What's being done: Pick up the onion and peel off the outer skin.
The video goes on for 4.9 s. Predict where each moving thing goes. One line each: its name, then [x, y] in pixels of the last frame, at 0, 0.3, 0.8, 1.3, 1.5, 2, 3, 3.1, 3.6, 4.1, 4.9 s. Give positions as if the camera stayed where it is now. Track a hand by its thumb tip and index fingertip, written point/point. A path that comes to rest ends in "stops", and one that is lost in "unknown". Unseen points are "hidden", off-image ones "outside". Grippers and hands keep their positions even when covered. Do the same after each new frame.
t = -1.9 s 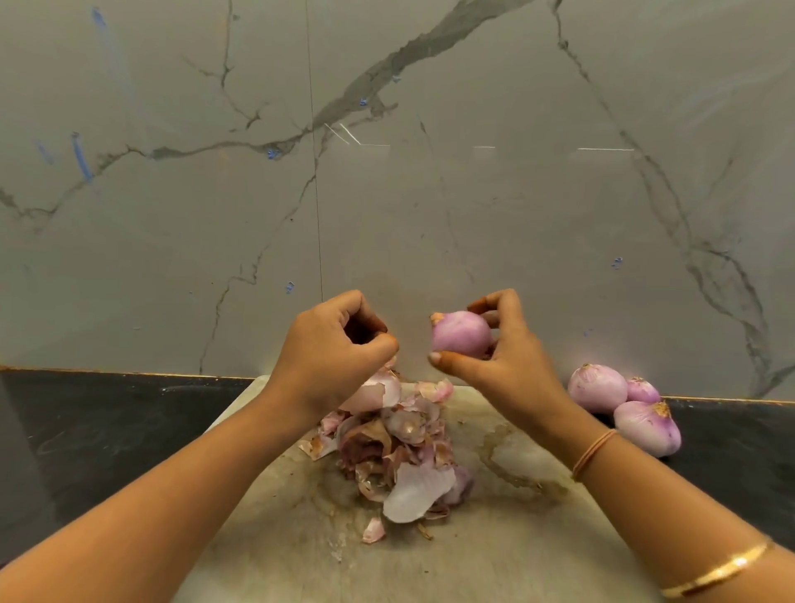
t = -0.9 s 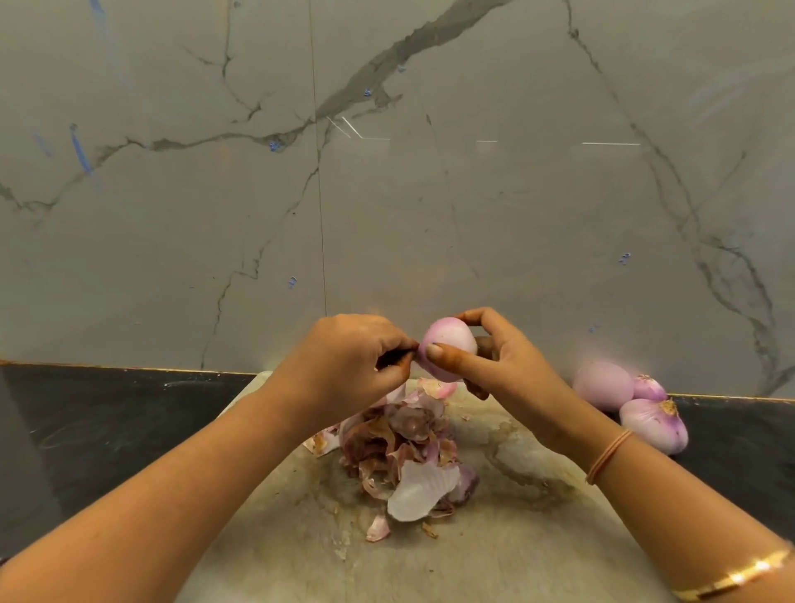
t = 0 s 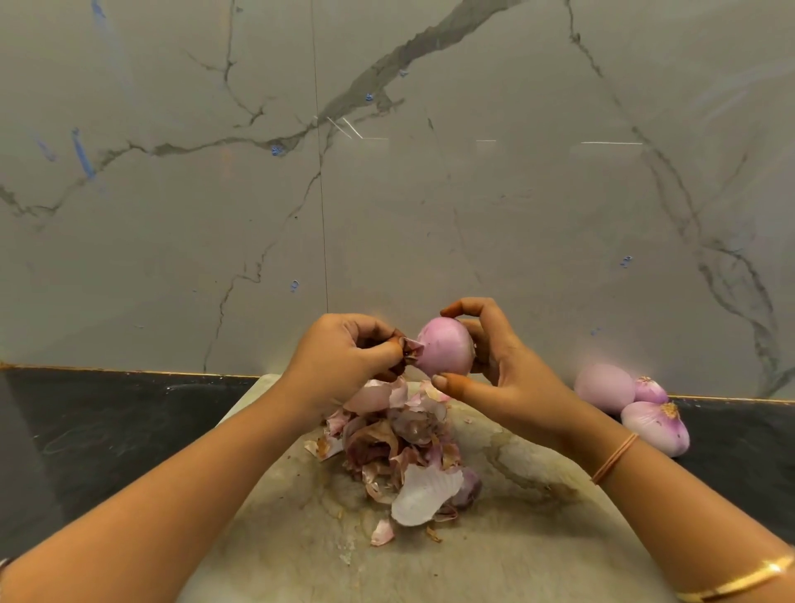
red onion: [445, 347] [436, 363] [449, 353] [441, 364] [442, 363] [446, 356] [446, 367] stops
left hand: [400, 346]/[411, 348] [377, 320]/[385, 328] [427, 363]/[430, 345] [410, 347]/[407, 353] [401, 340]/[402, 346] [391, 339]/[399, 334] [413, 367]/[399, 373] [413, 364]/[397, 374] [403, 352]/[406, 360] [414, 372]/[406, 377] [415, 375]/[399, 380]
right hand: [423, 377]/[437, 315] [423, 397]/[415, 325] [427, 388]/[429, 320] [418, 399]/[424, 336] [418, 398]/[426, 332] [416, 396]/[435, 324] [422, 399]/[425, 333] [421, 401]/[425, 334] [423, 399]/[427, 332] [428, 394]/[417, 319] [435, 393]/[420, 330]

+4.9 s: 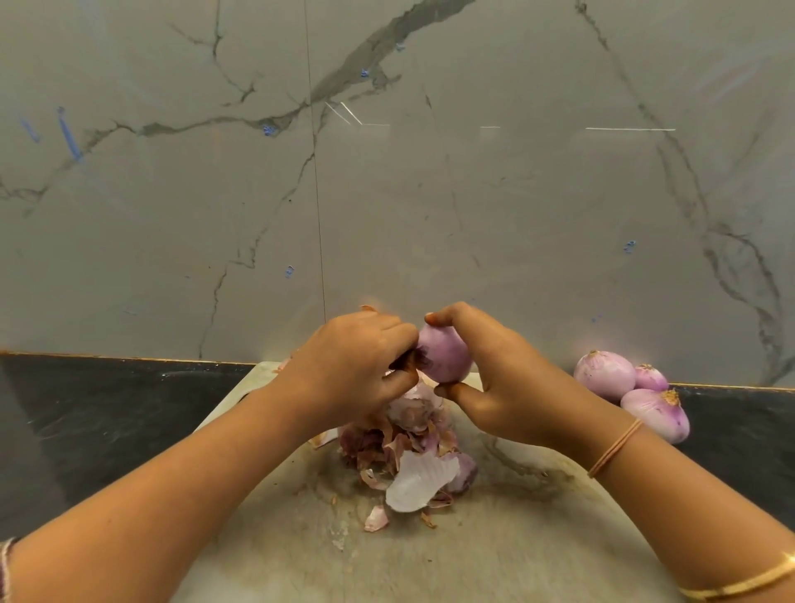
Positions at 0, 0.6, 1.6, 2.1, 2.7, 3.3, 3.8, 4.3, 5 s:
red onion: [443, 353] [440, 342] [451, 338] [457, 319] [464, 340] [467, 345] [469, 351] [457, 334] [452, 336]
left hand: [411, 362]/[395, 367] [399, 321]/[409, 342] [422, 329]/[436, 302] [413, 318]/[422, 305] [434, 350]/[427, 352] [443, 366]/[427, 375] [438, 366]/[432, 371] [423, 332]/[426, 347] [421, 330]/[426, 324]
right hand: [431, 380]/[416, 316] [422, 379]/[421, 307] [463, 324]/[423, 322] [461, 299]/[447, 306] [446, 301]/[434, 344] [449, 306]/[458, 351] [454, 311]/[471, 363] [452, 317]/[441, 321] [455, 318]/[442, 320]

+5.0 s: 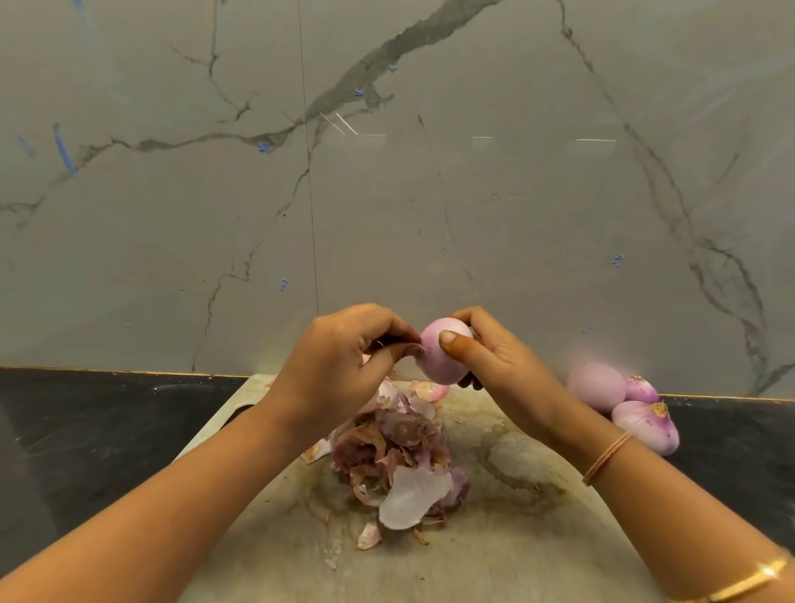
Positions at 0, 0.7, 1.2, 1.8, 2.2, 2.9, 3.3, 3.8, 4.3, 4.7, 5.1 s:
red onion: [445, 351] [441, 349] [441, 356] [448, 368] [455, 375] [437, 342] [439, 349] [440, 357] [447, 366] [448, 371] [485, 355]
left hand: [414, 344]/[419, 339] [360, 312]/[364, 311] [430, 339]/[426, 310] [418, 335]/[436, 339] [426, 339]/[443, 343] [406, 319]/[413, 318] [420, 338]/[424, 319] [416, 342]/[418, 342] [386, 322]/[388, 322] [426, 345]/[424, 307] [376, 320]/[374, 311]
right hand: [447, 333]/[435, 334] [452, 353]/[431, 319] [458, 331]/[422, 335] [450, 358]/[425, 345] [471, 360]/[431, 357] [424, 359]/[424, 319] [427, 358]/[418, 324] [425, 355]/[416, 343] [460, 367]/[417, 360] [448, 369]/[427, 354] [468, 365]/[483, 320]

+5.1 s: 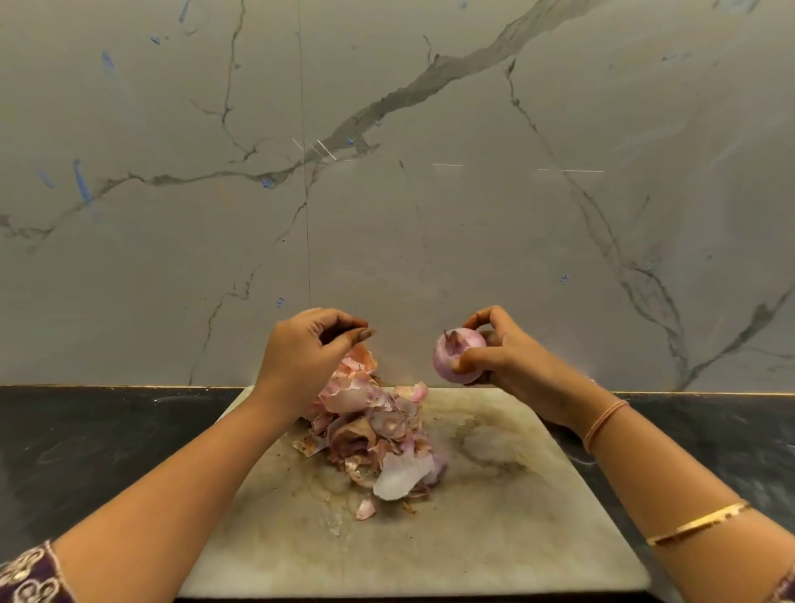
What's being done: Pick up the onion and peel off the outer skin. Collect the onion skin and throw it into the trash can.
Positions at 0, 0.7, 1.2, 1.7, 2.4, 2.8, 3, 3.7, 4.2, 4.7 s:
red onion: [460, 356] [637, 405] [616, 404] stops
bunch of onion skins: [358, 398] [358, 398] [358, 398] [358, 398] [358, 398] [355, 401] [355, 420] stops
bunch of onion skins: [394, 464] [394, 464] [394, 464] [394, 464] [394, 464] [394, 464] [389, 475] [391, 487] stops
left hand: [368, 331]/[366, 323] [347, 337]/[365, 333] [333, 336]/[359, 333] [313, 325]/[338, 318] [345, 339]/[350, 351] [344, 349]/[347, 368] [347, 362]/[350, 384] [316, 337]/[337, 359] [297, 340]/[318, 376] [308, 349]/[303, 375]
right hand: [446, 365]/[458, 329] [629, 405]/[633, 405] [611, 408]/[604, 403] [610, 391]/[600, 358] [393, 334]/[386, 347] [346, 347]/[352, 369] [355, 377]/[354, 391] [351, 365]/[355, 376] [357, 372]/[371, 394] [348, 342]/[354, 370]

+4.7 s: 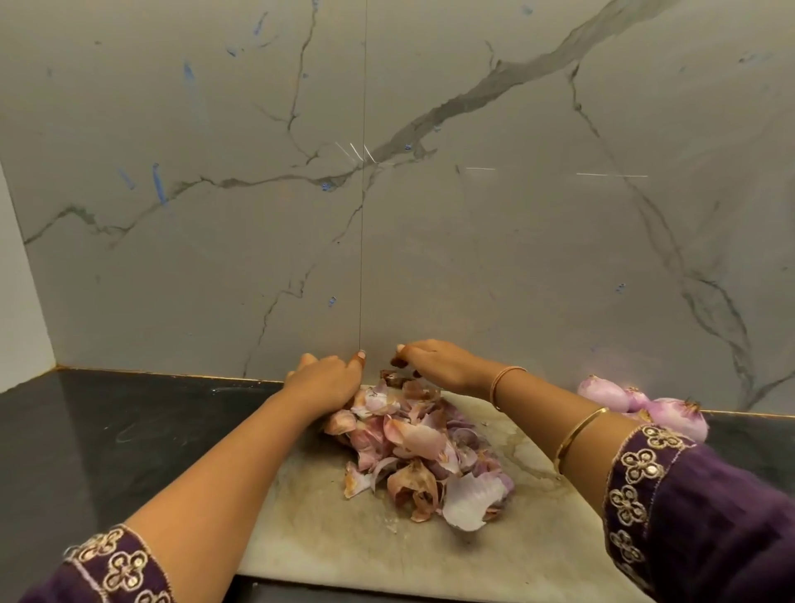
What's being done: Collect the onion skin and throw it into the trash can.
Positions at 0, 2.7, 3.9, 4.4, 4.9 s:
bunch of onion skins: [395, 424] [416, 385] outside outside outside
left hand: [354, 348]/[346, 373] [388, 307]/[412, 321] outside outside outside
right hand: [396, 342]/[399, 371] [409, 333]/[395, 336] outside outside outside

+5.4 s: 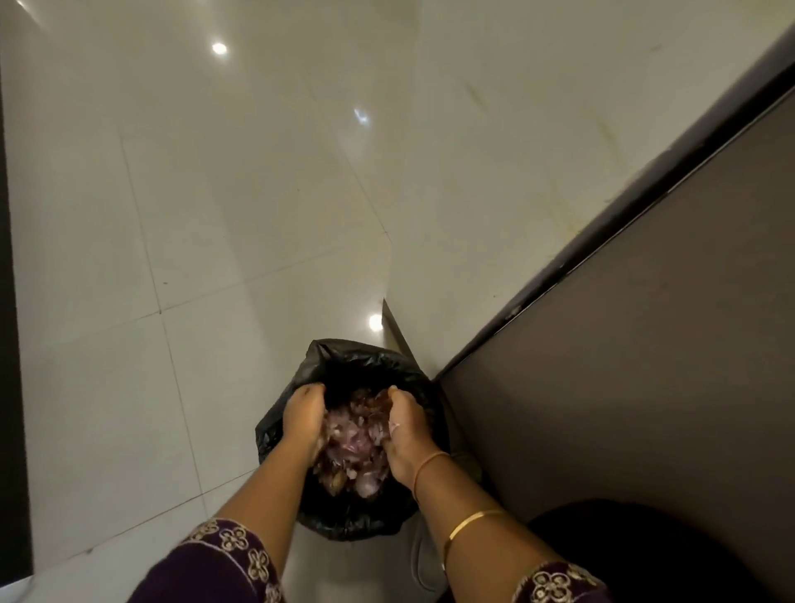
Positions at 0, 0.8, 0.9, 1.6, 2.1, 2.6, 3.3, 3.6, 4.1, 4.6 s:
left hand: [326, 386]/[336, 393] [396, 404]/[395, 375] [597, 471]/[641, 448] unknown
right hand: [386, 389]/[367, 392] [531, 428]/[515, 423] outside unknown

